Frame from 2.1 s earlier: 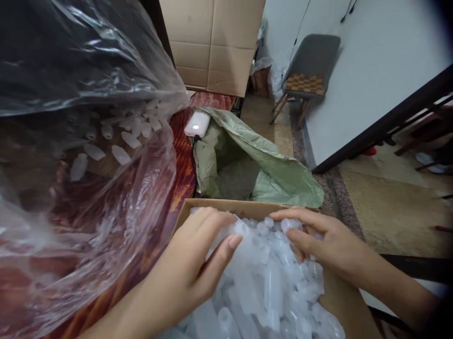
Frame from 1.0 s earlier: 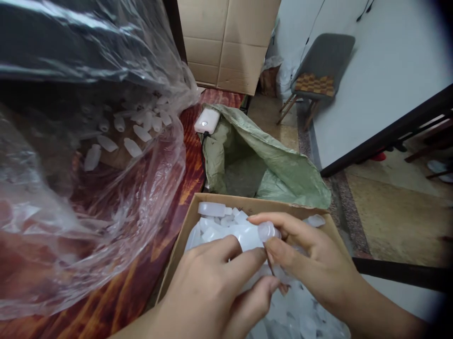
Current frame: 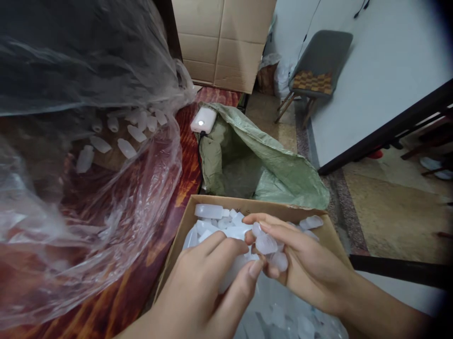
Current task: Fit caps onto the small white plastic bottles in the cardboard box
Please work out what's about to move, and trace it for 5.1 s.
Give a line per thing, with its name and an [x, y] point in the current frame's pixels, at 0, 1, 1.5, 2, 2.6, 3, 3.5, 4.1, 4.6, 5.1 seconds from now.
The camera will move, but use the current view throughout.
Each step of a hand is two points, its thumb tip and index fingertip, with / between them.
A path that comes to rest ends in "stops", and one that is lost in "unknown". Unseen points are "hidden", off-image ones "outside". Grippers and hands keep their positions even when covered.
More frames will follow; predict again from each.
small white plastic bottle: [237, 268] [252, 289] [245, 294] [257, 184] hidden hidden hidden hidden hidden hidden
translucent bottle cap: [266, 244] [265, 289] [261, 300] [287, 186] hidden hidden hidden hidden hidden hidden
small white plastic bottle: hidden hidden hidden hidden [270, 251] [281, 299] [275, 301] [253, 225] hidden hidden
translucent bottle cap: [279, 261] [284, 249] [298, 217] [310, 188] [299, 240] [315, 303] [300, 305] [282, 232] hidden hidden
left hand: [252, 268]/[257, 263] [243, 273]/[253, 260] [235, 256]/[238, 262] [234, 239]/[238, 200] [267, 271]/[282, 251] [276, 255]/[276, 249] [273, 262]/[272, 257] [251, 239]/[252, 212] [258, 301]/[261, 294] [265, 256]/[266, 241]
right hand: [261, 221]/[248, 220] [276, 256]/[263, 247] [284, 287]/[256, 266] [277, 206]/[280, 175] [300, 246]/[280, 229] [301, 323]/[300, 298] unknown

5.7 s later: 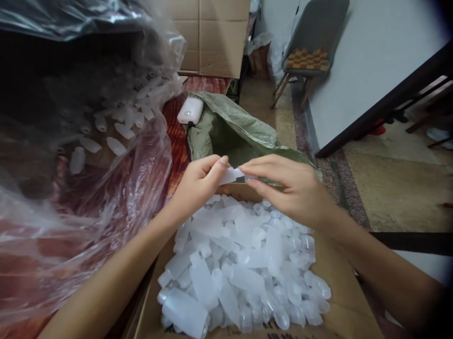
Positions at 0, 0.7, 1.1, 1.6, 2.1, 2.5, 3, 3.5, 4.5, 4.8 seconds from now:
small white plastic bottle: [228, 175] [224, 187] [228, 196] [249, 184] hidden hidden hidden hidden hidden hidden
translucent bottle cap: [249, 177] [242, 188] [246, 199] hidden hidden hidden hidden hidden hidden hidden
small white plastic bottle: hidden hidden hidden hidden hidden [226, 198] [234, 183] [240, 189] hidden hidden
translucent bottle cap: hidden hidden hidden hidden hidden [271, 202] [254, 183] [261, 192] hidden hidden
left hand: [231, 161]/[230, 181] [232, 165]/[222, 194] [236, 170]/[225, 200] [246, 184]/[235, 187] [228, 214]/[231, 215] [224, 202]/[227, 199] [234, 170]/[229, 182] [232, 169]/[231, 193] [244, 244]/[242, 239] [243, 242]/[240, 240]
right hand: [253, 178]/[240, 172] [245, 205]/[238, 177] [252, 214]/[247, 183] [243, 164]/[256, 192] [268, 212]/[267, 216] [272, 207]/[259, 200] [262, 197]/[250, 188] [268, 193]/[255, 187] [278, 222]/[279, 221] [282, 218]/[265, 216]

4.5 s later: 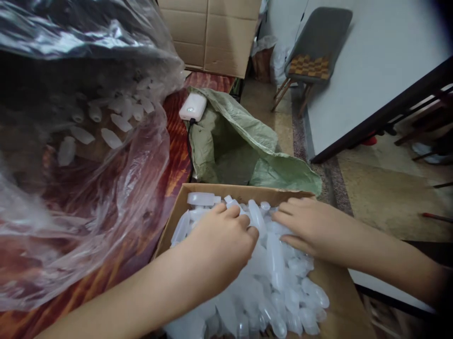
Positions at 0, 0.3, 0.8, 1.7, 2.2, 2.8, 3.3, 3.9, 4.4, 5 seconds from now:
small white plastic bottle: hidden hidden [264, 217] [240, 207] [240, 161] hidden hidden hidden hidden hidden
translucent bottle cap: hidden hidden [288, 215] [263, 210] [251, 157] hidden hidden hidden hidden hidden
small white plastic bottle: hidden hidden hidden hidden hidden hidden [252, 234] [277, 238] [252, 160] hidden
translucent bottle cap: hidden hidden hidden hidden hidden hidden [279, 234] [295, 244] [264, 152] hidden
left hand: [245, 250]/[243, 245] [243, 248]/[240, 245] [264, 202]/[251, 231] [242, 187]/[224, 215] [248, 197]/[241, 192] [241, 222]/[240, 227] [262, 211]/[253, 242] [265, 210]/[238, 242] [253, 199]/[254, 196] [246, 209]/[248, 211]
right hand: [279, 228]/[280, 227] [284, 224]/[266, 221] [297, 226]/[287, 216] [267, 225]/[254, 192] [264, 189]/[269, 180] [281, 223]/[270, 219] [304, 242]/[282, 237] [294, 250]/[269, 215] [268, 192]/[281, 154] [284, 215]/[273, 208]

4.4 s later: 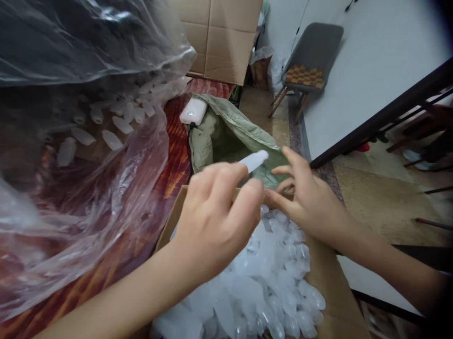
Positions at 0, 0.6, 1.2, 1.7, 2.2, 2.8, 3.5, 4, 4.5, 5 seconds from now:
small white plastic bottle: hidden [253, 206] [254, 216] [252, 218] [234, 177] hidden hidden hidden hidden hidden
translucent bottle cap: hidden [282, 212] [281, 222] [274, 230] [267, 191] hidden hidden hidden hidden hidden
small white plastic bottle: hidden hidden hidden hidden hidden hidden [253, 221] [267, 227] [263, 236] [253, 238]
translucent bottle cap: hidden hidden hidden hidden hidden hidden [285, 222] [301, 221] [281, 240] [273, 240]
left hand: [251, 200]/[253, 197] [245, 210]/[246, 212] [253, 199]/[261, 215] [244, 191]/[240, 216] [242, 189]/[254, 163] [214, 250]/[223, 251] [256, 220]/[254, 225] [267, 204]/[245, 232] [260, 216]/[236, 242] [249, 213]/[229, 240]
right hand: [265, 194]/[279, 157] [281, 216]/[271, 209] [288, 231]/[282, 229] [273, 239]/[259, 210] [259, 171]/[255, 191] [281, 254]/[278, 254] [278, 229]/[273, 214] [295, 234]/[306, 210] [303, 271]/[267, 216] [298, 278]/[263, 209]

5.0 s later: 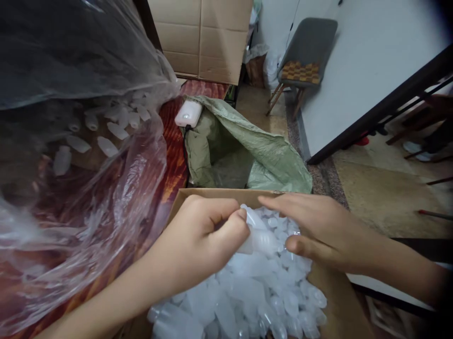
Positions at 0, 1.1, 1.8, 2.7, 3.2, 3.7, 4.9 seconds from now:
small white plastic bottle: hidden [264, 245] [271, 248] [275, 258] [281, 263] [271, 247] [257, 225]
translucent bottle cap: hidden [280, 236] [302, 237] [294, 254] [293, 252] [291, 249] hidden
left hand: [244, 215]/[224, 244] [253, 255]/[265, 245] [293, 264]/[284, 262] [274, 245]/[247, 263] [277, 252]/[246, 273] [286, 262]/[248, 239] [281, 248]/[231, 246]
right hand: [296, 282]/[260, 210] [287, 243]/[278, 240] [309, 248]/[288, 228] [331, 293]/[286, 246] unknown

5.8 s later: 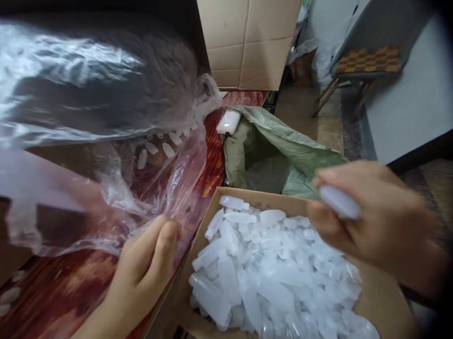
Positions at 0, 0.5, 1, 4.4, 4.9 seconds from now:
small white plastic bottle: hidden hidden hidden [306, 274] [295, 277]
right hand: [289, 198]/[284, 177] [298, 210]/[289, 208] [329, 250]/[326, 251] [334, 283]/[309, 271] [332, 296]/[312, 285]

